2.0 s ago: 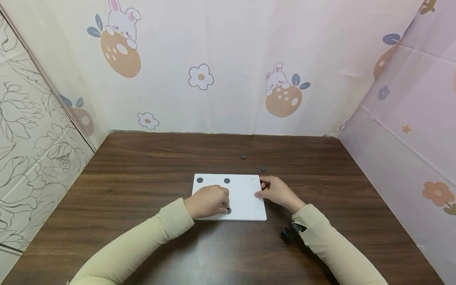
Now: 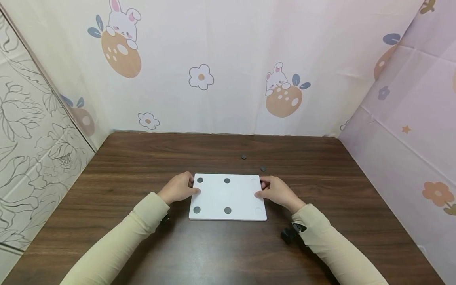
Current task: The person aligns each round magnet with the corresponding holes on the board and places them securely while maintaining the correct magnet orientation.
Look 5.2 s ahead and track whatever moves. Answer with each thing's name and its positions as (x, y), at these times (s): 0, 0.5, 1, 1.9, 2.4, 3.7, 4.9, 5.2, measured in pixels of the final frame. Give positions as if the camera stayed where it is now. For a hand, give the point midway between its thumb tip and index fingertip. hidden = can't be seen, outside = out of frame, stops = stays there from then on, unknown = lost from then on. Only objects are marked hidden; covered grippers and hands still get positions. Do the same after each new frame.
round dark magnet: (244, 157) (244, 157) (244, 157) (244, 157) (244, 157) (245, 158) (250, 159) (252, 166)
right hand: (263, 190) (263, 188) (264, 186) (260, 153) (253, 150) (252, 156) (256, 161) (257, 168)

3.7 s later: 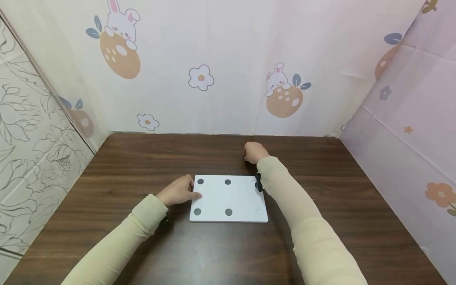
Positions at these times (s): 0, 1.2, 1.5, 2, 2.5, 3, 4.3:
round dark magnet: (245, 159) (250, 160) (252, 168) (253, 176) (255, 181) stops
right hand: (252, 157) (256, 162) (258, 169) (259, 179) (262, 183) (262, 183) (266, 174)

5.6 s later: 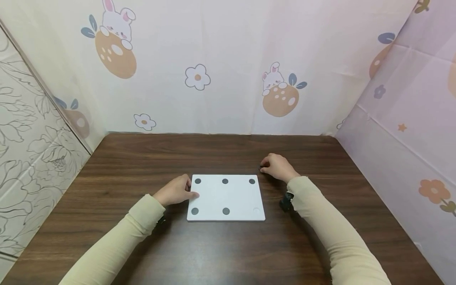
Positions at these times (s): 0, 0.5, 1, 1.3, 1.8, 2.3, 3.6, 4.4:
round dark magnet: (261, 169) (262, 168) (262, 169) (262, 170) (258, 175) (255, 184) (256, 211) (256, 211)
right hand: (268, 168) (269, 170) (269, 171) (269, 172) (265, 177) (262, 187) (265, 213) (264, 214)

